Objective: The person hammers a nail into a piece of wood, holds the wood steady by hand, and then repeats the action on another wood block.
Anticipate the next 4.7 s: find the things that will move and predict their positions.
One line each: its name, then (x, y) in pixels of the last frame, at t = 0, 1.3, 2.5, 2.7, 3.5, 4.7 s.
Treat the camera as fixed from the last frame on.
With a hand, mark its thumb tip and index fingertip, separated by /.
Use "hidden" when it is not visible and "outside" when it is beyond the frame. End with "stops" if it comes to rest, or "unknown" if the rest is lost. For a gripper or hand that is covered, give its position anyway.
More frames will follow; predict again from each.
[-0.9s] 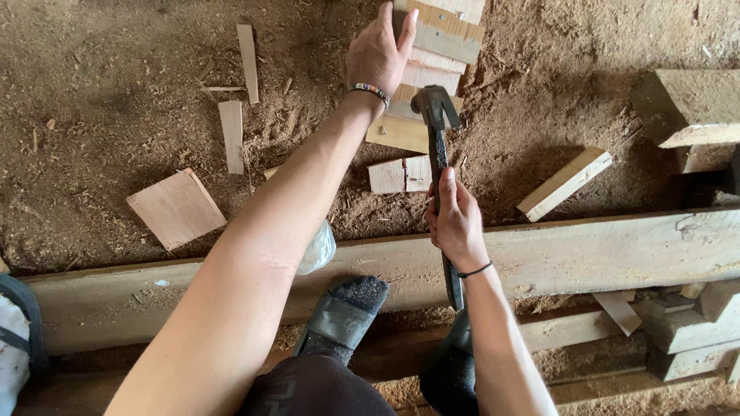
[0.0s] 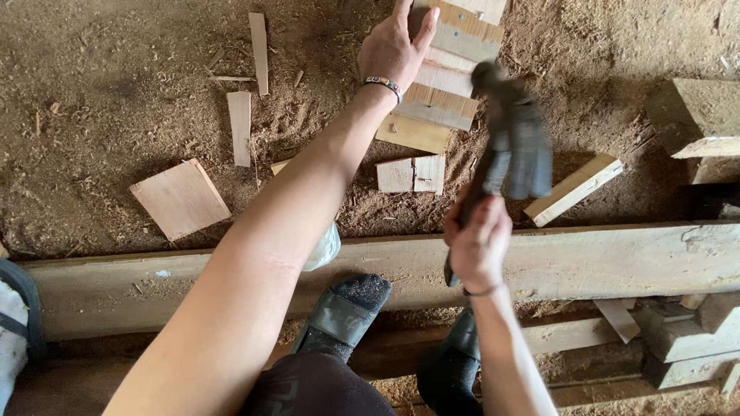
black claw hammer: (491, 168) (456, 162) (521, 162) (450, 166) (446, 165) (463, 164)
left hand: (431, 17)/outside (461, 63)/outside (456, 60)/outside (455, 58)/outside (455, 55)/(472, 8) (462, 50)/(476, 2)
right hand: (484, 193)/(455, 198) (474, 181)/(444, 203) (503, 199)/(468, 199) (464, 191)/(448, 208) (459, 183)/(447, 198) (490, 176)/(458, 190)

